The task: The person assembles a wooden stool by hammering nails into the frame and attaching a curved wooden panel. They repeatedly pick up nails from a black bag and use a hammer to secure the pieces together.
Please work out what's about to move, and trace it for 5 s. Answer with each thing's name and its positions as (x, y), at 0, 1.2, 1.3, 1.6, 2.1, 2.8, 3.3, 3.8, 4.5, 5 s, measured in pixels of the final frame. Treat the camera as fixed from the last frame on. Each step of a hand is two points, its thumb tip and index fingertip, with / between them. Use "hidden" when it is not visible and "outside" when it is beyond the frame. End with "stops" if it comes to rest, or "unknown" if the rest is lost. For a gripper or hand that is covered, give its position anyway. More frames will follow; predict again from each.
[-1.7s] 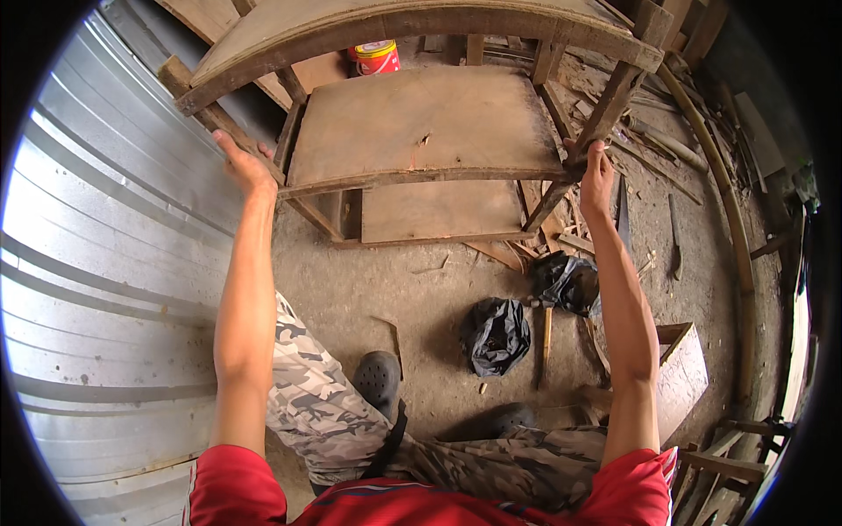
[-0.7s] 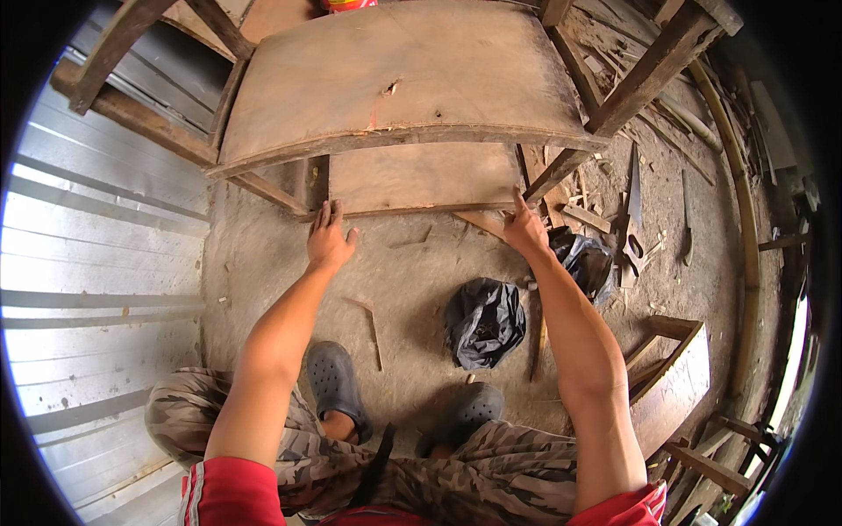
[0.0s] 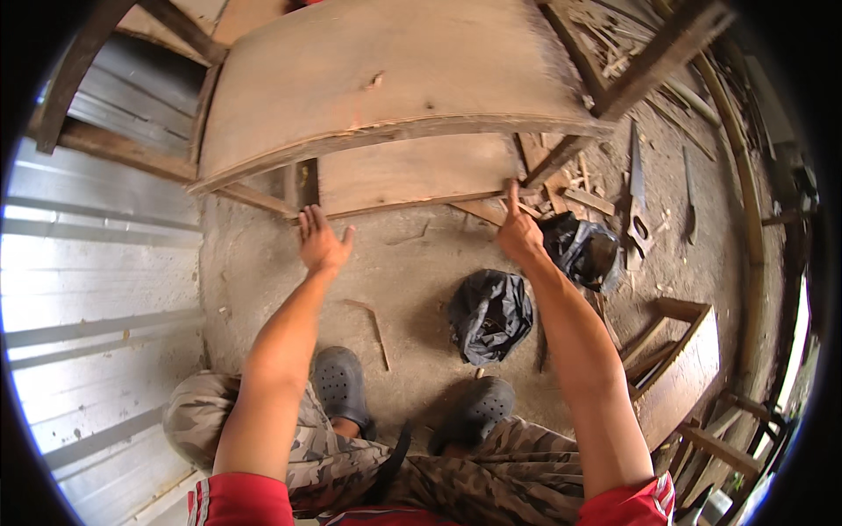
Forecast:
claw hammer with wooden handle: (542, 345) (542, 345) (542, 345) (542, 345) (542, 345) (542, 345) (542, 345) (567, 325) (568, 299) (561, 291)
left hand: (352, 227)/(313, 203) (466, 248)/(456, 212) (473, 258)/(467, 223) (487, 311)/(495, 295) (456, 274)/(472, 266) (487, 296)/(488, 286) (484, 288)/(484, 281) (488, 282)/(486, 276) (512, 176)/(504, 171) (505, 183)/(498, 178)
right hand: (507, 230)/(519, 178) (514, 307)/(516, 316) (503, 315)/(504, 323) (514, 323)/(510, 321) (512, 295)/(505, 285) (510, 297)/(504, 288) (509, 299)/(506, 289) (547, 298)/(558, 297) (520, 308)/(525, 305) (530, 308)/(537, 301)

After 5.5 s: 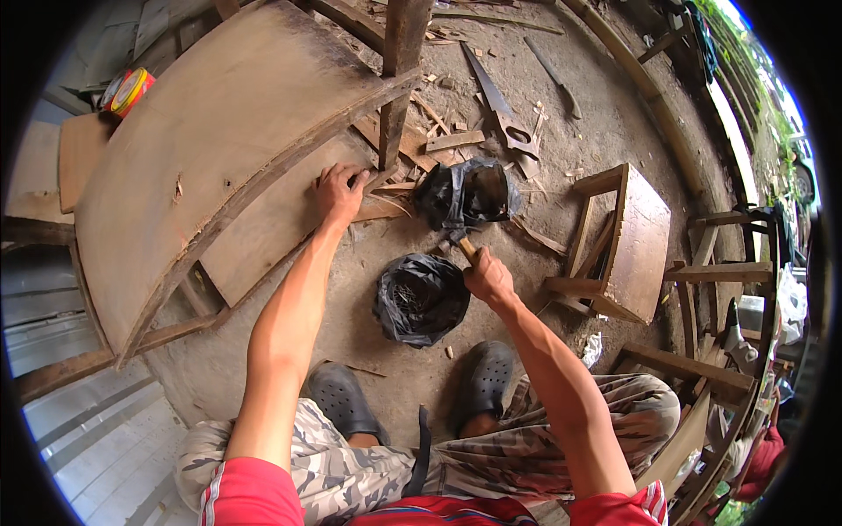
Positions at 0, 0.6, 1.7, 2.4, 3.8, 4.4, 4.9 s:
claw hammer with wooden handle: (474, 259) (454, 243) (394, 190) (393, 186) (391, 181) (388, 184) (386, 194)
left hand: (368, 173)/(362, 171) (368, 172)/(360, 169) (374, 175)/(368, 172) (374, 176)/(367, 173) (363, 182)/(317, 163) unknown
right hand: (470, 266)/(480, 263) (443, 246)/(446, 222) (406, 210)/(402, 176) (403, 210)/(402, 175) (401, 204)/(399, 167) (401, 208)/(398, 170) (401, 218)/(396, 181)

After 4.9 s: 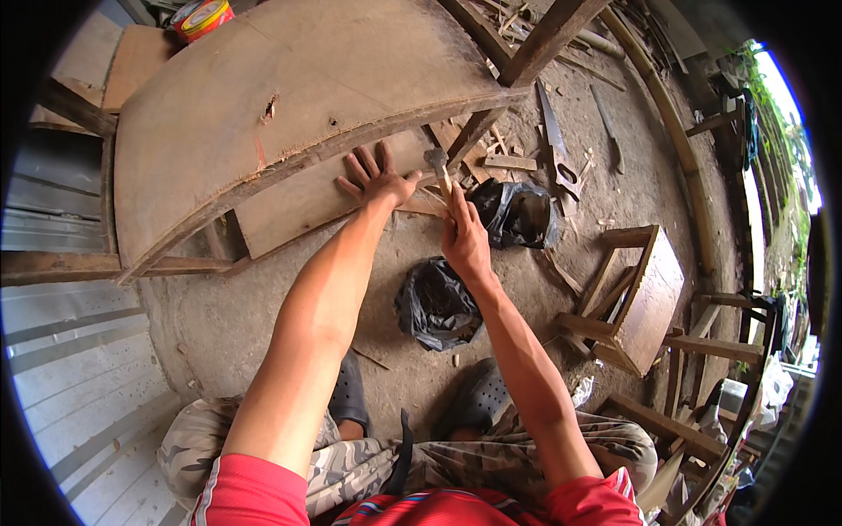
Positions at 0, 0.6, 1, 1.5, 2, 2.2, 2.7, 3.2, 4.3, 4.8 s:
claw hammer with wooden handle: (449, 192) (457, 189) (452, 191) (454, 190) (450, 196) (462, 189) (455, 193) (455, 196) (466, 214) (481, 234)
right hand: (450, 219)/(457, 183) (456, 212)/(467, 176) (450, 216)/(463, 179) (453, 216)/(466, 180) (450, 217)/(464, 183) (457, 211)/(475, 179) (448, 212)/(463, 181) (451, 215)/(462, 184) (468, 232)/(481, 222) (481, 247)/(496, 242)

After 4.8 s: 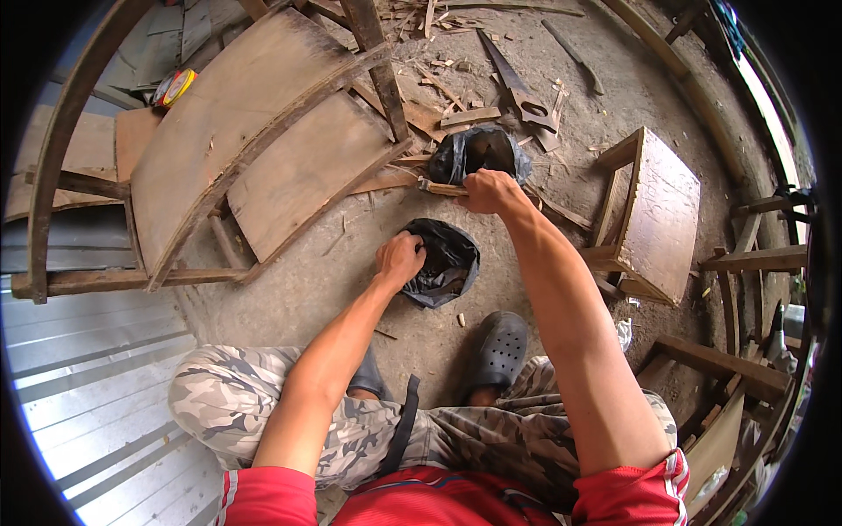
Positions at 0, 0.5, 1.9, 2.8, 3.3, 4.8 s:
claw hammer with wooden handle: (454, 191) (398, 184) (311, 230) (321, 238) (291, 248) (287, 245)
small metal nail: hidden (383, 233) (271, 250) stops
left hand: (422, 250)/(419, 243) (378, 220)/(383, 222) (270, 250)/(271, 247) stops
right hand: (456, 203)/(473, 194) (393, 212)/(403, 198) (309, 247)/(327, 237) (312, 253)/(331, 244) (295, 260)/(308, 254) (289, 258)/(300, 250)

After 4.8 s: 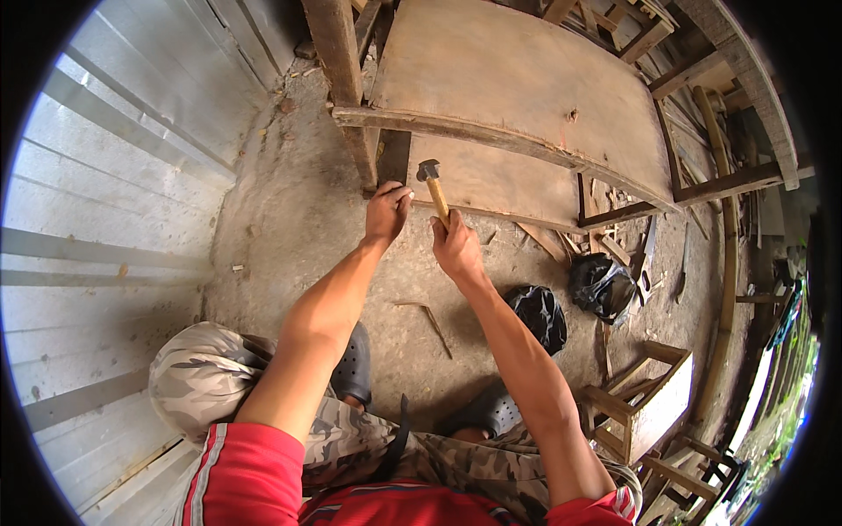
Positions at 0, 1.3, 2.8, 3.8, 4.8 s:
left hand: (410, 194)/(409, 188) (405, 194)/(401, 209) (408, 198)/(398, 203) stops

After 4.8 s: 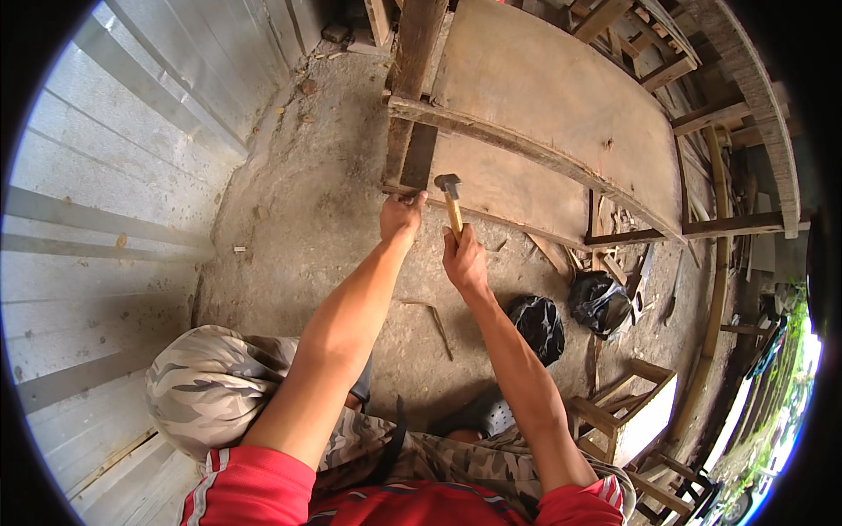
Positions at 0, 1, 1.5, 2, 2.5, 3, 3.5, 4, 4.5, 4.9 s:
claw hammer with wooden handle: (455, 218) (461, 208) (454, 220) (457, 216) (455, 220) (454, 227) (483, 271) (498, 293) stops
crumpled black plastic bag: (600, 304) (600, 304) (600, 304) (600, 304) (600, 304) (600, 304) (600, 304) (598, 315) (585, 326) (582, 325)
left hand: (427, 193)/(412, 199) (402, 181)/(386, 166) (400, 183)/(389, 168) (398, 182)/(386, 166) (394, 183)/(385, 166) (390, 192)/(378, 174) (443, 222)/(436, 189) (453, 228)/(436, 182) (461, 228)/(446, 181) (486, 245)/(481, 203)
right hand: (446, 233)/(458, 236) (448, 223)/(459, 230) (445, 230)/(458, 235) (447, 226)/(458, 234) (443, 230)/(455, 239) (440, 234)/(452, 246) (479, 271)/(486, 282) (578, 307)/(581, 304) (603, 300)/(598, 307) (608, 314)/(620, 322)

